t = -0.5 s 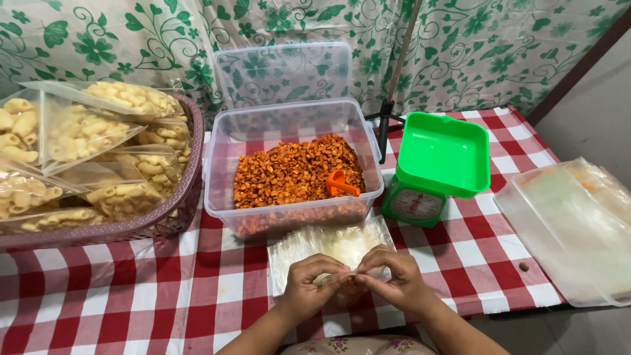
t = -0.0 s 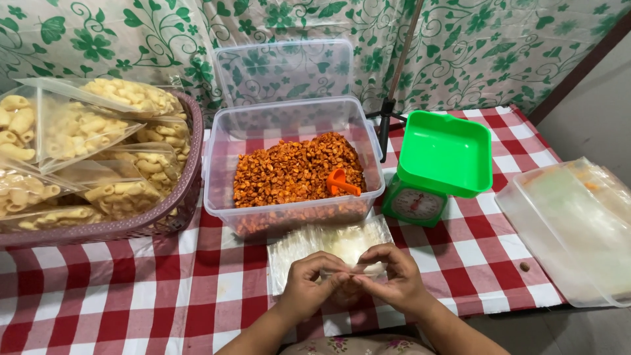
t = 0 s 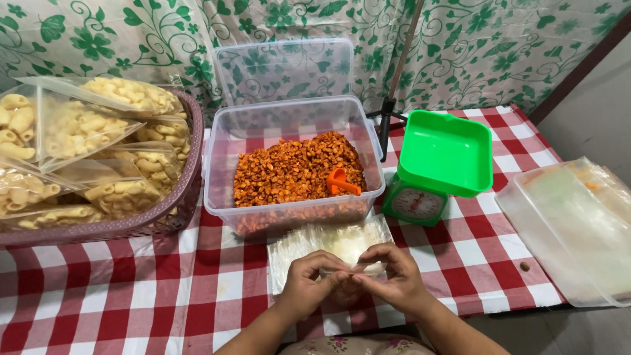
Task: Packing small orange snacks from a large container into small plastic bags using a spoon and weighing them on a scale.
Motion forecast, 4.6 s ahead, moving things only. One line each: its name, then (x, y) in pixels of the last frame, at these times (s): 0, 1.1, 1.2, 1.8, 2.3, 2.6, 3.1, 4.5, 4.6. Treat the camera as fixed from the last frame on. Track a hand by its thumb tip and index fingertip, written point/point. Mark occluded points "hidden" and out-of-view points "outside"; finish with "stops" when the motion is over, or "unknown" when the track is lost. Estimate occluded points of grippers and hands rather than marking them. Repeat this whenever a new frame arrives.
small clear plastic bag of orange snacks: (348, 289) (349, 291) (349, 291) (349, 292) (349, 290) (351, 293) (496, 127) (457, 148) (457, 148)
left hand: (347, 278)/(346, 276) (349, 279)/(347, 276) (349, 279)/(348, 276) (349, 281)/(349, 276) (342, 280)/(342, 275) (343, 283)/(342, 266) (327, 272)/(328, 257) (327, 270)/(330, 262) (327, 270)/(330, 262)
right hand: (359, 282)/(364, 259) (357, 280)/(364, 256) (357, 280)/(365, 258) (357, 281)/(365, 264) (360, 282)/(356, 259) (368, 279)/(365, 275) (554, 118)/(555, 122) (536, 169)/(508, 168) (530, 160)/(505, 169)

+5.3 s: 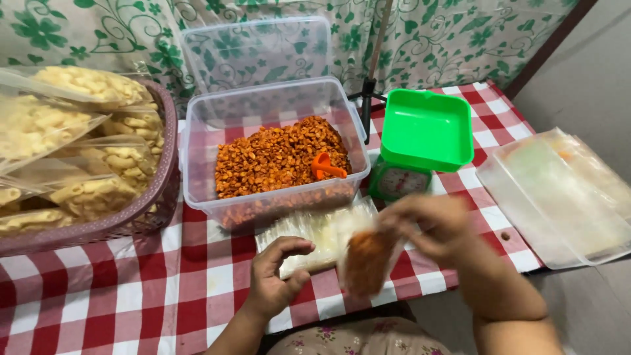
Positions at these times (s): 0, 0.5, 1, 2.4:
small clear plastic bag of orange snacks: (369, 258) (340, 267) (339, 269) (528, 236)
left hand: (311, 272)/(311, 246) (333, 263)/(334, 257) (332, 260)/(328, 257) (285, 250)/(295, 244)
right hand: (396, 226)/(391, 219) (342, 260)/(345, 237) (347, 260)/(354, 239) (554, 207)/(545, 205)

